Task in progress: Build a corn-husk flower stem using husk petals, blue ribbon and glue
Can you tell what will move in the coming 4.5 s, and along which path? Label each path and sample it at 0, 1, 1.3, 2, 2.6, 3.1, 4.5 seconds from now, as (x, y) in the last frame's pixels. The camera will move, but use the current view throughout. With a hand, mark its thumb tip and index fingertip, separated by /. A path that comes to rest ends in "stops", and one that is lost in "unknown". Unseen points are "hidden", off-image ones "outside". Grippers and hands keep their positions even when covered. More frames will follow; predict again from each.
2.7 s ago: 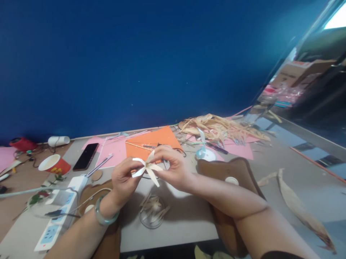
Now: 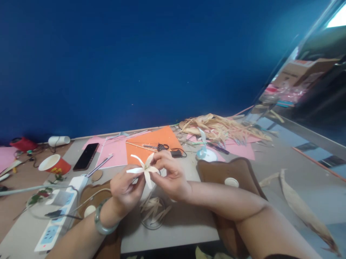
corn-husk flower: (145, 169) (145, 170) (145, 170) (146, 170) (146, 170) (146, 171) (132, 146)
black hot glue gun: (172, 153) (172, 153) (172, 153) (172, 153) (172, 153) (172, 153) (162, 154)
left hand: (144, 172)/(146, 175) (144, 173)/(145, 176) (144, 173)/(146, 176) (144, 174)/(146, 175) (143, 174)/(147, 175) (142, 175)/(147, 175) (130, 150)/(128, 149)
right hand: (147, 169)/(154, 176) (148, 171)/(153, 177) (147, 171)/(152, 177) (148, 171)/(152, 177) (148, 172)/(152, 178) (148, 172)/(152, 178) (161, 137)/(160, 139)

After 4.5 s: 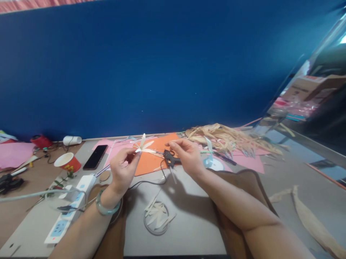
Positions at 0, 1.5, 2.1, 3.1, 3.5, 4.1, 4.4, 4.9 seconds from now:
corn-husk flower: (142, 149) (147, 166) (146, 164) (147, 163) (149, 161) (150, 168) (155, 166) (158, 162)
left hand: (140, 152)/(138, 152) (151, 170)/(152, 173) (150, 165)/(149, 172) (150, 164)/(151, 169) (140, 156)/(142, 153) (143, 162)/(140, 165) (144, 160)/(140, 162) (137, 154)/(141, 155)
right hand: (169, 142)/(168, 145) (154, 172)/(154, 176) (153, 170)/(150, 175) (154, 167)/(153, 169) (157, 163)/(156, 166) (156, 166)/(155, 169) (156, 166)/(158, 170) (157, 162)/(159, 167)

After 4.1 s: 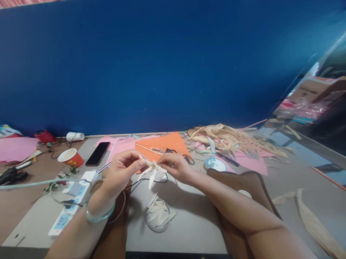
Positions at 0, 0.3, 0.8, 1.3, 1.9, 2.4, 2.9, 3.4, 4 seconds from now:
corn-husk flower: (153, 166) (158, 165) (161, 160) (161, 159) (160, 161) (161, 158) (150, 161) (156, 167) (120, 147)
left hand: (146, 160)/(143, 163) (148, 157)/(144, 159) (141, 151)/(144, 153) (150, 163)/(152, 177) (158, 171)/(154, 183) (159, 183)/(157, 162) (152, 165)/(152, 167) (155, 169)/(155, 170) (135, 151)/(134, 152)
right hand: (159, 164)/(158, 167) (159, 164)/(161, 168) (160, 160)/(162, 166) (161, 159)/(162, 164) (161, 161)/(161, 165) (160, 163)/(159, 166) (161, 169)/(161, 159) (171, 165)/(167, 169) (208, 124)/(209, 134)

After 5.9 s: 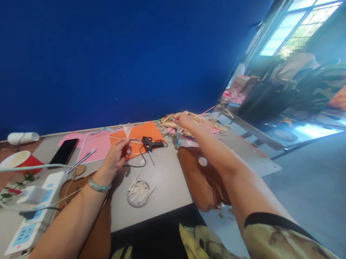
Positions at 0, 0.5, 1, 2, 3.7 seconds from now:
corn-husk flower: (128, 132) (127, 133) (127, 134) (112, 130) (115, 131)
light blue ribbon: (178, 135) (166, 104) (159, 121) (132, 141) (147, 148)
left hand: (131, 139)/(130, 141) (131, 140)/(130, 142) (131, 140)/(129, 143) (127, 138)/(119, 143) (127, 141)/(119, 146)
right hand: (174, 119)/(175, 122) (157, 91)/(155, 94) (150, 114)/(150, 117) (140, 150)/(142, 151) (215, 119)/(220, 114)

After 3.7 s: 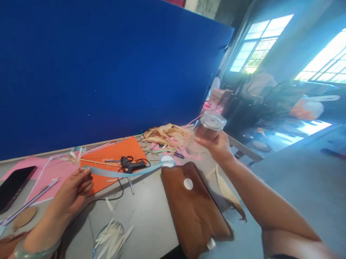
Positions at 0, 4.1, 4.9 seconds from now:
light blue ribbon: (122, 174) (113, 175) (119, 176)
clear drinking bottle: (206, 132) (170, 227) (199, 115)
right hand: (194, 138)/(199, 132) (160, 245)/(144, 204) (192, 116)/(200, 111)

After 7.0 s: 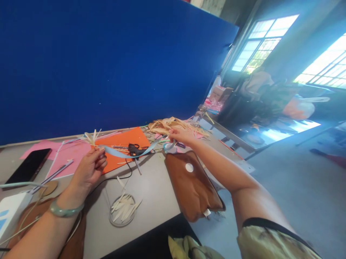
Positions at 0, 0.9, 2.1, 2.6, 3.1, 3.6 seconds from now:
corn-husk flower: (93, 140) (85, 139) (81, 139) (85, 139) (86, 140) (107, 143)
light blue ribbon: (130, 156) (126, 160) (118, 177) (119, 183) (119, 185) (124, 167)
left hand: (107, 149)/(98, 154) (98, 154)/(94, 154) (95, 154)/(94, 155) (87, 149)/(99, 154) (106, 147)/(113, 147) (121, 152)/(129, 150)

